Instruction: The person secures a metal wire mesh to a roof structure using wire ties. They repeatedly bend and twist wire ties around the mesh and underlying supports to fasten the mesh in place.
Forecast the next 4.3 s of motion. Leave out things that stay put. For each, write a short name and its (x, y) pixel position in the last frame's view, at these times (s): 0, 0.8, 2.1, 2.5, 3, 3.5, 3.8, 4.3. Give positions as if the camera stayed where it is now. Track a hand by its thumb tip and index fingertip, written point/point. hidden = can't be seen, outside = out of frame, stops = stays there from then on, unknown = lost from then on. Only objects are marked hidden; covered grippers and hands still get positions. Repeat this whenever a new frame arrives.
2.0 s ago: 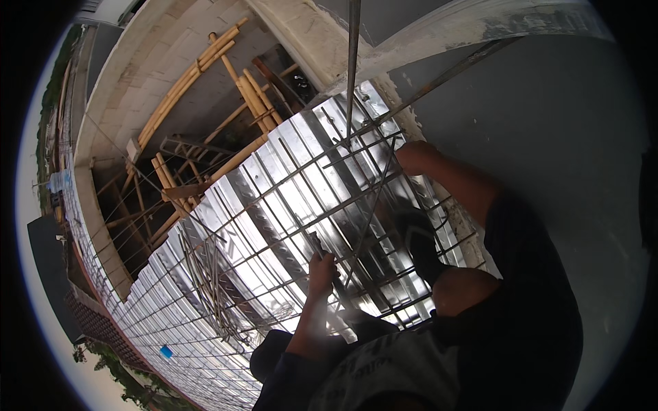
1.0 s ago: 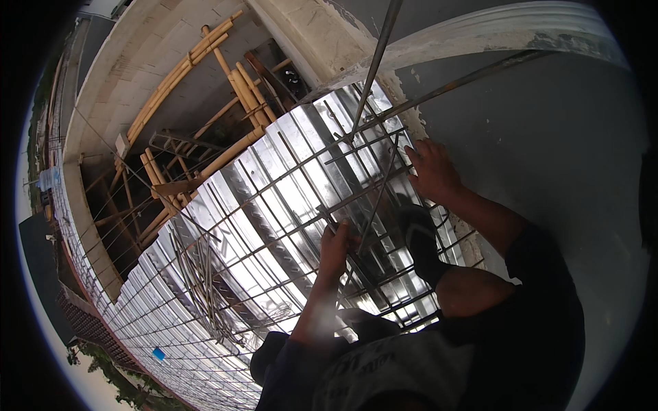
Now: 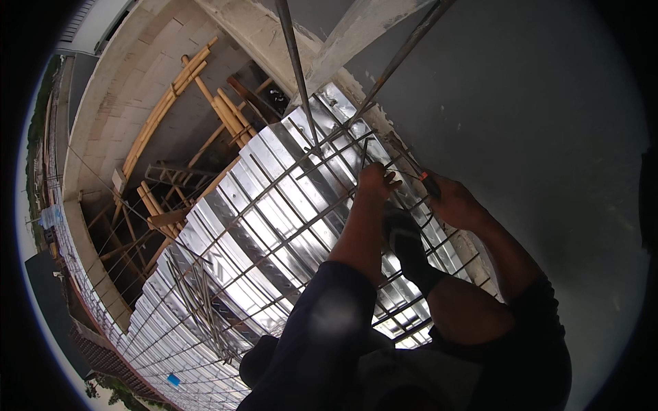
pliers with black and orange handles: (424, 177) (401, 159) (411, 167) (416, 171) (420, 166) (409, 230) (402, 237) (412, 171)
left hand: (391, 171)/(393, 170) (385, 181)/(385, 178) (402, 168)/(407, 154) (409, 169)/(410, 150) (412, 170)/(415, 159) (385, 228)/(396, 217) (360, 219)/(364, 208) (345, 236)/(337, 233)
right hand: (433, 199)/(424, 168) (414, 175)/(417, 174) (424, 179)/(426, 166) (421, 187)/(426, 190) (423, 181)/(430, 176) (413, 239)/(413, 248) (410, 255)/(405, 251) (433, 198)/(423, 173)

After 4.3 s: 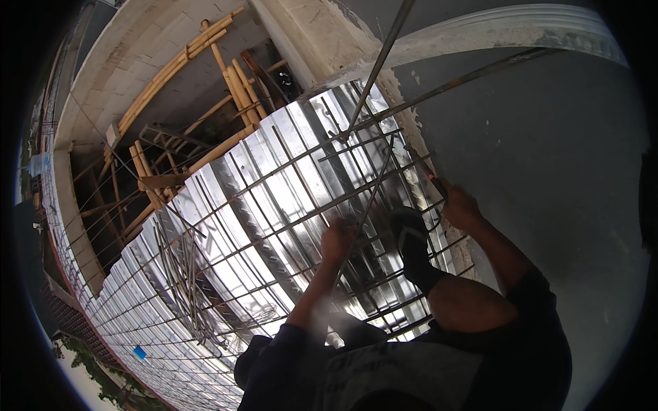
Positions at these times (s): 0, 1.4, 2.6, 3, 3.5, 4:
pliers with black and orange handles: (431, 176) hidden (288, 300) stops
short thin tie wire: hidden (235, 272) (218, 307) (217, 313) (230, 316) (238, 305)
left hand: (355, 227)/(346, 223) (232, 283)/(242, 286) (220, 330)/(228, 327) (216, 323)/(230, 322) (231, 327)/(236, 322) (235, 319)/(242, 318)
right hand: (448, 204)/(442, 180) (232, 261)/(233, 256) (214, 292)/(223, 279) (220, 312)/(222, 300) (231, 314)/(233, 303) (237, 292)/(237, 284)

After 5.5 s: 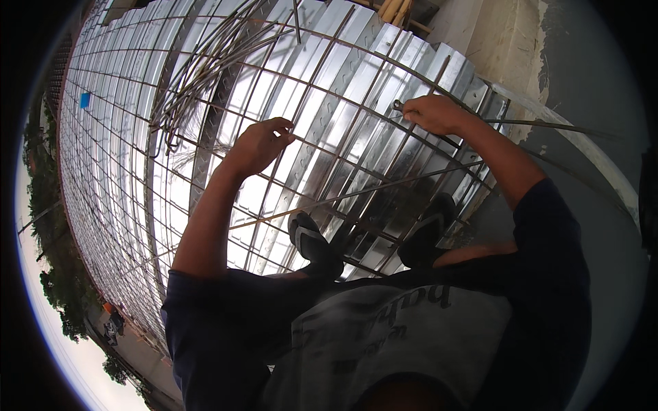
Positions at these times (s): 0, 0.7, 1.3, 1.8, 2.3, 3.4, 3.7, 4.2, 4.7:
short thin tie wire: (297, 138) (329, 138) (318, 206) (321, 202) (320, 207) (318, 224) (316, 222) (313, 220) (309, 217)
left hand: (292, 138)/(290, 124) (313, 146)/(313, 146) (309, 236)/(301, 227) (320, 218)/(313, 210) (311, 215)/(310, 214) (317, 208)/(320, 211) (319, 212)/(322, 211) (318, 219)/(320, 211) (308, 219)/(307, 215)
right hand: (406, 121)/(412, 115) (351, 130)/(353, 129) (342, 192)/(342, 193) (333, 194)/(332, 195) (334, 194)/(337, 193) (331, 223)/(329, 221) (324, 213)/(326, 212) (316, 215)/(320, 208) (319, 213)/(321, 210)

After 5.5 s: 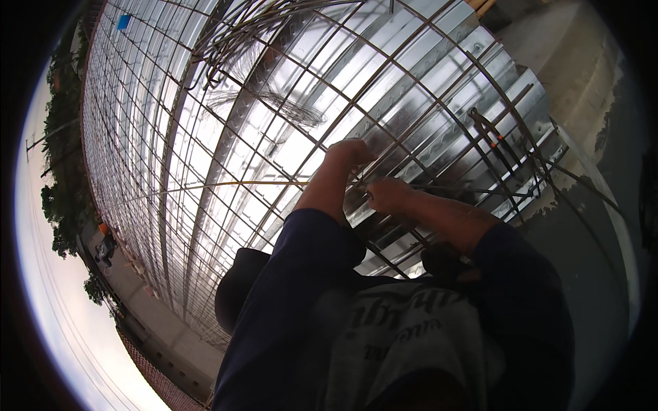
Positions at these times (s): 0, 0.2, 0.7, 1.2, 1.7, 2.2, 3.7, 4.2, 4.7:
pliers with black and orange handles: (493, 138) (493, 138) (492, 137) (501, 132) (430, 146) (392, 160) (362, 215) (367, 211) (361, 202)
left hand: (374, 160)/(360, 166) (350, 102)/(338, 107) (261, 64)/(257, 65) (287, 291)/(282, 291) (309, 240)/(304, 235) (371, 193)/(372, 177) (376, 213)/(386, 218) (378, 205)/(387, 212) (374, 201)/(387, 205)
right hand: (372, 204)/(376, 194) (456, 131)/(459, 119) (502, 154)/(504, 135) (517, 142)/(521, 142) (468, 161)/(452, 143) (431, 182)/(417, 149) (379, 221)/(384, 218) (382, 210)/(389, 194) (384, 229)/(384, 193)

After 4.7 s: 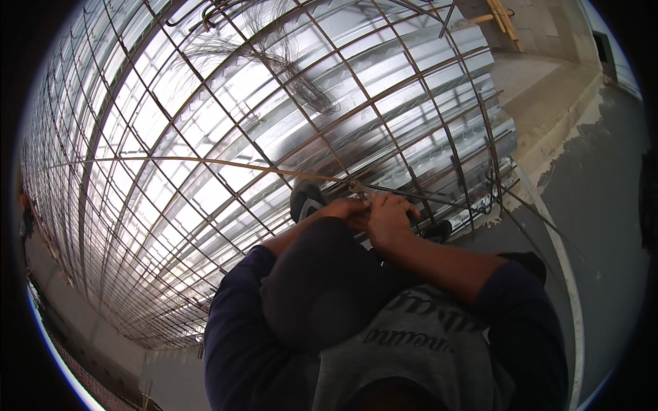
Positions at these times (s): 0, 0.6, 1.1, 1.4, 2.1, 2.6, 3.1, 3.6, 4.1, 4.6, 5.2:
pliers with black and orange handles: (368, 203) (376, 205) (384, 224) (384, 206) (383, 225) (397, 210) (388, 219) (383, 210) (375, 201) (388, 198) (386, 205)
left hand: (368, 202)/(375, 207) (339, 205)/(338, 191) (373, 216)/(378, 204) (378, 209)/(391, 190) (371, 221)/(384, 206) (374, 220)/(392, 208) (380, 215)/(383, 204) (346, 193)/(352, 174) (344, 184)/(351, 169) (343, 186)/(352, 170) (378, 208)/(387, 198)
right hand: (380, 231)/(382, 197) (395, 221)/(397, 208) (382, 228)/(387, 230) (390, 220)/(398, 212) (378, 233)/(382, 233) (401, 226)/(403, 213) (385, 229)/(395, 220) (399, 233)/(403, 223) (388, 214)/(400, 201) (409, 211)/(408, 199) (392, 225)/(403, 210)

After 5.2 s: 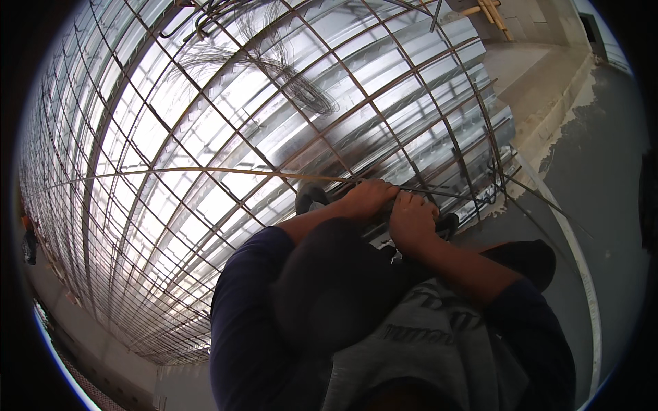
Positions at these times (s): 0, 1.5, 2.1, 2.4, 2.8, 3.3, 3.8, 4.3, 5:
pliers with black and orange handles: (392, 201) (397, 215) (395, 214) (398, 214) (397, 215) (397, 211) (392, 213) (398, 214) (383, 207)
left hand: (384, 205)/(392, 195) (389, 211)/(404, 202) (387, 205)/(391, 199) (389, 210)/(398, 201) (387, 211)/(393, 203) (388, 212)/(397, 200) (389, 211)/(398, 204) (390, 211)/(399, 202) (375, 195)/(384, 182)
right hand: (399, 221)/(409, 205) (408, 222)/(411, 216) (397, 227)/(408, 216) (405, 234)/(411, 235) (401, 235)/(408, 222) (401, 233)/(404, 233) (397, 237)/(407, 219) (404, 231)/(412, 215) (395, 232)/(403, 223)

